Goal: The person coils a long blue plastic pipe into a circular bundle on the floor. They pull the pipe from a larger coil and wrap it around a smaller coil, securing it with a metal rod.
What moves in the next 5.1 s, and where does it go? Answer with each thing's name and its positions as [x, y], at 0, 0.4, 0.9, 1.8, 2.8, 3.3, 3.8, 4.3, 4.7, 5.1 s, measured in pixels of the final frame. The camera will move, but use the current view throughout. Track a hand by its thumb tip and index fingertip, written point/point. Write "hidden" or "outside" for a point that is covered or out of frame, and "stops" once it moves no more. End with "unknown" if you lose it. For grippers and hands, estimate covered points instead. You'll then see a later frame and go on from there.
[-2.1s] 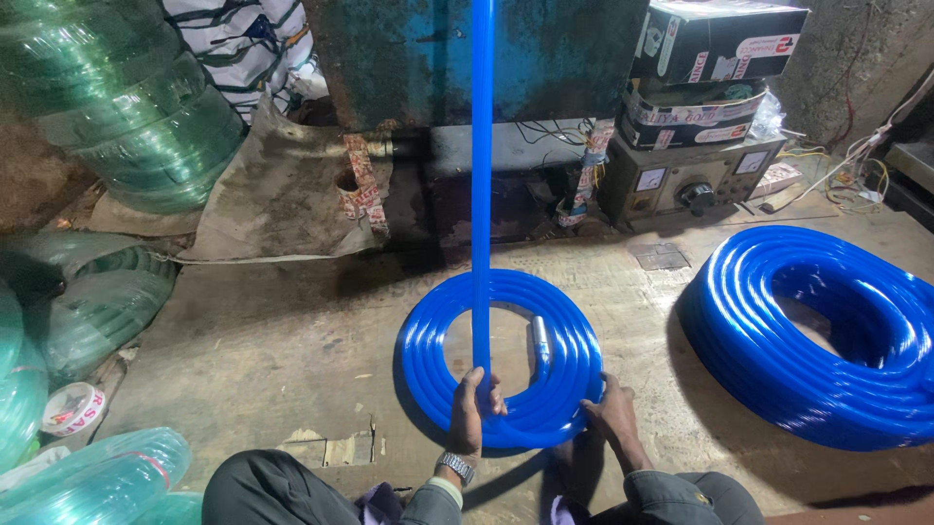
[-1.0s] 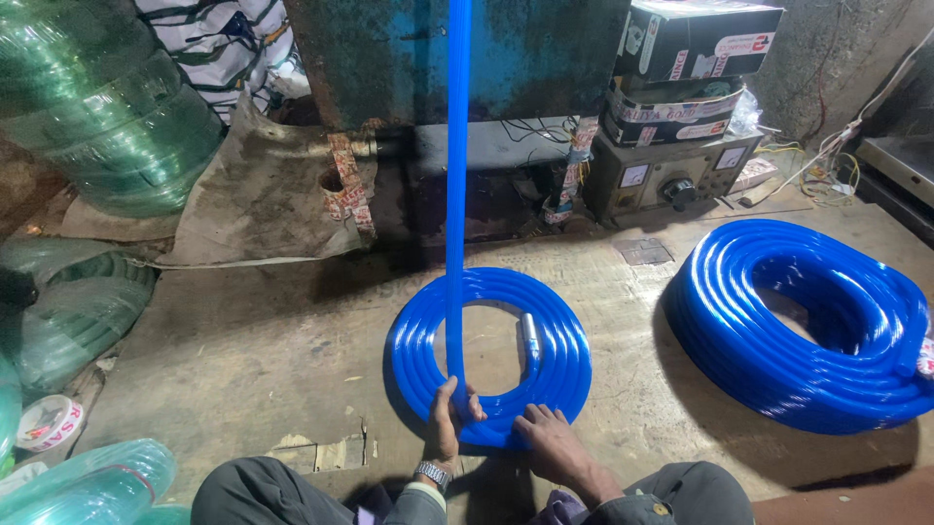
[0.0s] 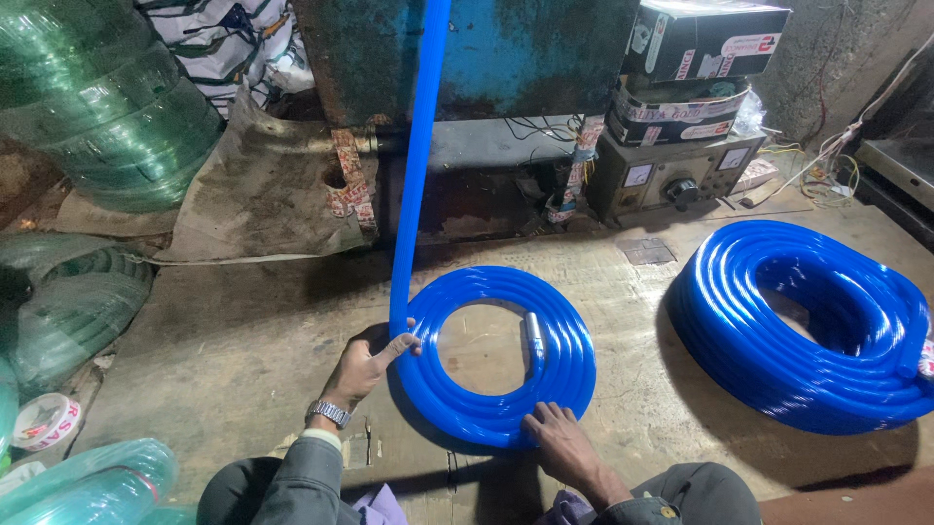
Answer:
left hand: [411, 336]/[418, 330] [408, 358]/[416, 350] [401, 351]/[412, 360] [399, 356]/[401, 365] [395, 368]/[391, 374] [396, 368]/[385, 367] [398, 371]/[380, 358] [400, 369]/[380, 354] [398, 358]/[378, 328] [394, 358]/[390, 336]
right hand: [545, 448]/[527, 428] [539, 454]/[532, 436] [525, 457]/[516, 440] [510, 452]/[493, 442] [499, 460]/[480, 446] [502, 459]/[481, 445] [500, 455]/[479, 444] [497, 453]/[480, 444] [497, 449]/[479, 441] [495, 458]/[477, 443]

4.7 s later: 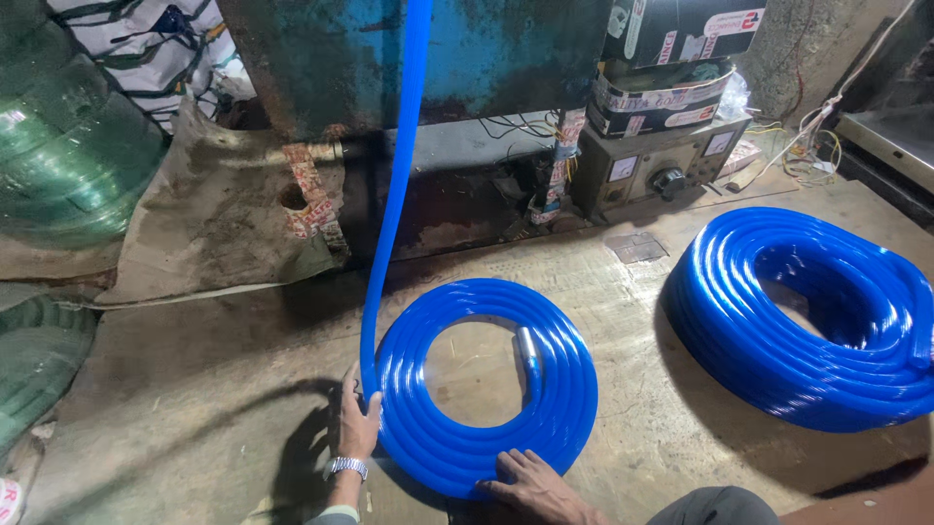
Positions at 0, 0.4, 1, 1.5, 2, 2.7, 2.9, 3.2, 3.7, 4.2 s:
left hand: [380, 393]/[354, 360] [374, 392]/[369, 367] [378, 387]/[377, 368] [380, 386]/[380, 366] [378, 381]/[379, 367] [371, 377]/[372, 358] stops
right hand: [497, 487]/[476, 480] [495, 496]/[474, 481] [490, 509]/[469, 477] [475, 480]/[500, 480] [494, 485]/[474, 468] [444, 191]/[461, 153] [432, 130]/[466, 77] [429, 137]/[439, 134] [520, 169]/[529, 145] [506, 201]/[517, 176]

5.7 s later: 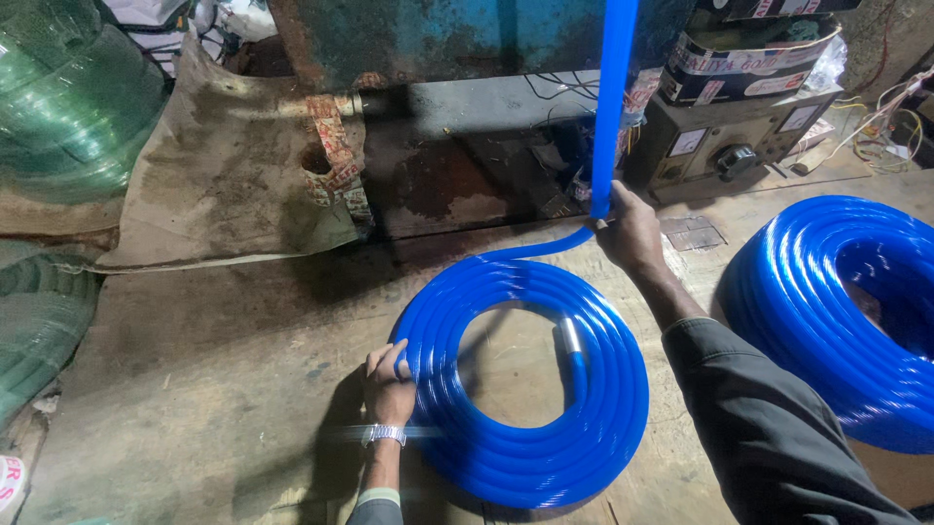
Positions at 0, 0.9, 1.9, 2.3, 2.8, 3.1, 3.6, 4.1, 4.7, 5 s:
long blue plastic pipe with metal end: [492, 281] [492, 278] [498, 285] [513, 286] [512, 287] [522, 286] [552, 291] [570, 300] stops
left hand: [402, 358]/[405, 338] [393, 360]/[404, 341] [403, 356]/[410, 342] [403, 351]/[409, 337] [383, 376]/[385, 359] [442, 333]/[446, 335] [654, 195]/[603, 166] [708, 129]/[665, 111] [640, 235]/[625, 208] [630, 273]/[608, 249]
right hand: [586, 223]/[597, 201] [591, 241]/[605, 218] [643, 194]/[655, 169] [649, 236]/[668, 210] [671, 261]/[698, 240] [652, 280]/[677, 263] [619, 326]/[640, 308] [615, 347]/[637, 328] [649, 393]/[658, 358] [657, 392]/[665, 362]

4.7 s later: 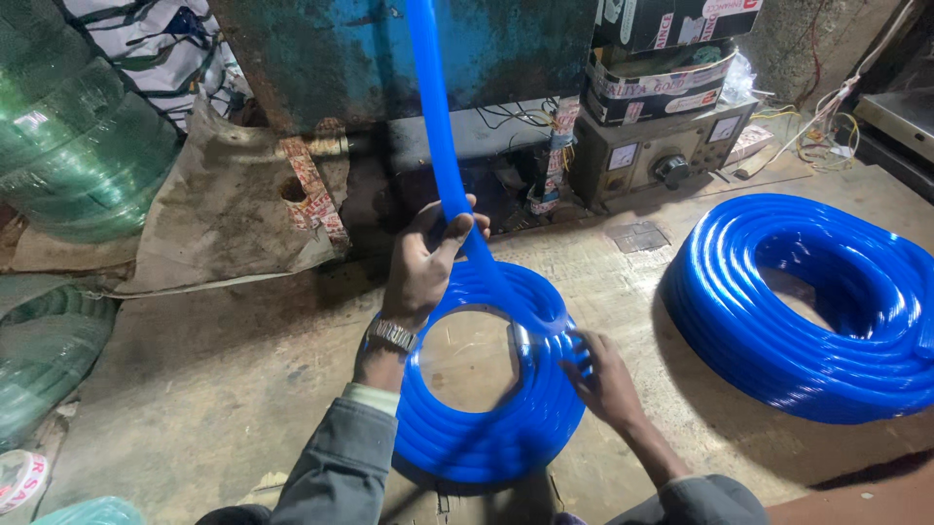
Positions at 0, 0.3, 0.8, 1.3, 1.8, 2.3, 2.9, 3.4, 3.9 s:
left hand: [473, 216]/[475, 201] [462, 242]/[467, 231] [479, 283]/[487, 271] [486, 310]/[493, 296] [506, 329]/[517, 316] [500, 344]/[511, 330] [509, 361]/[517, 350] [523, 378]/[541, 374] [526, 391]/[538, 376]
right hand: [561, 364]/[567, 334] [569, 364]/[578, 339] [554, 370]/[560, 335] [596, 338]/[592, 332] [592, 341]/[594, 324] [603, 339]/[612, 321] [594, 353]/[607, 342] [592, 369]/[599, 346] [586, 376]/[596, 353]

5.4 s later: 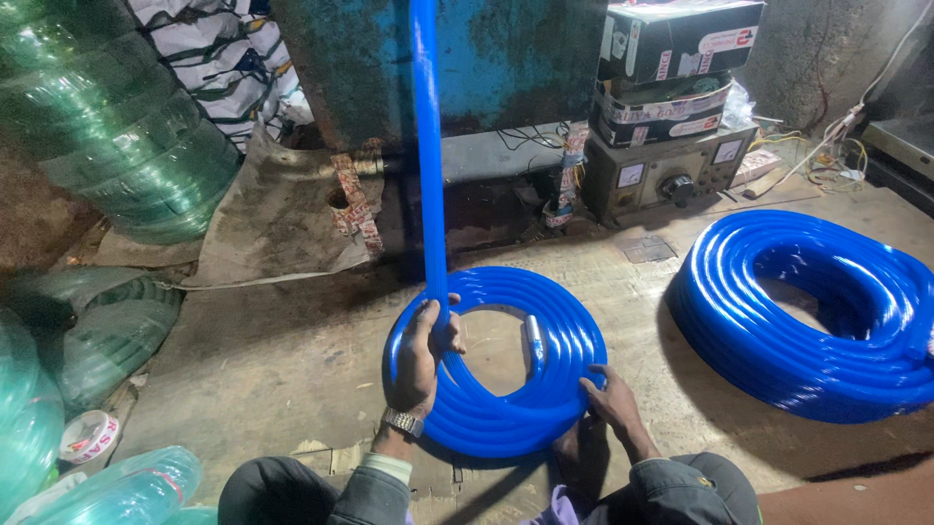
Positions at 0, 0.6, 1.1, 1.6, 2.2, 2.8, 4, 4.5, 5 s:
long blue plastic pipe with metal end: [470, 287] [465, 291] [453, 299] [444, 291] [446, 288] [461, 287] stops
left hand: [435, 301]/[459, 300] [435, 329]/[462, 330] [414, 362]/[441, 363] [396, 365]/[422, 365] [393, 364]/[419, 363] [414, 374]/[407, 391] [412, 384]/[403, 393] [408, 386]/[384, 389] [412, 393]/[392, 393]
right hand: [581, 375]/[591, 366] [577, 386]/[586, 367] [570, 404]/[568, 395] [553, 411]/[558, 398] [549, 444]/[541, 405] [550, 433]/[542, 410] [522, 453]/[529, 437] [531, 450]/[527, 434] [541, 448]/[524, 436]

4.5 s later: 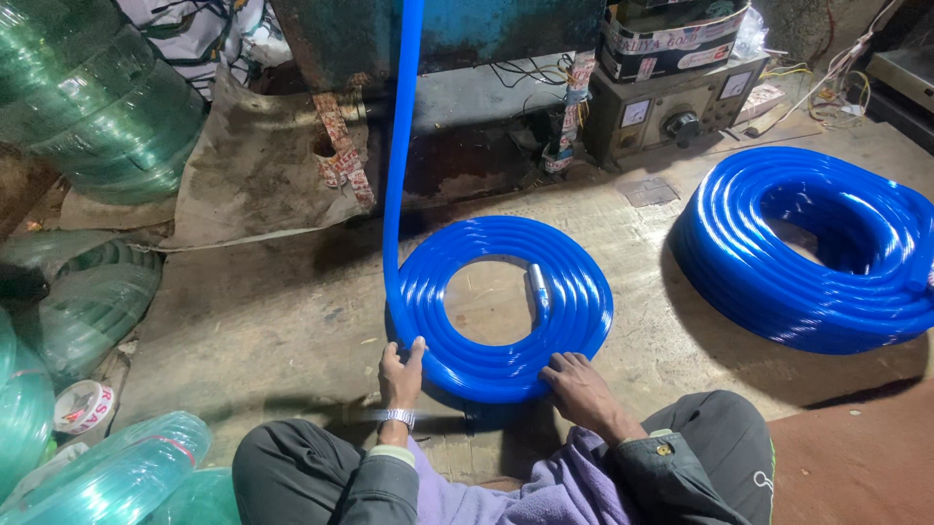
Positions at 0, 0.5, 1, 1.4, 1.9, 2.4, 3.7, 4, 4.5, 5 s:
left hand: [419, 339]/[393, 343] [421, 346]/[399, 347] [421, 349]/[396, 343] [420, 353]/[393, 314] [411, 328]/[403, 319] [409, 321]/[400, 323] [401, 320]/[396, 298] [402, 317]/[396, 299] [397, 307]/[398, 296] [396, 291]/[399, 276]
right hand: [546, 394]/[541, 380] [556, 392]/[538, 381] [545, 405]/[526, 380] [533, 412]/[524, 380] [528, 411]/[519, 381] [535, 414]/[516, 380] [460, 390]/[442, 367] [462, 395]/[442, 369] [447, 394]/[440, 366] [479, 205]/[470, 178]

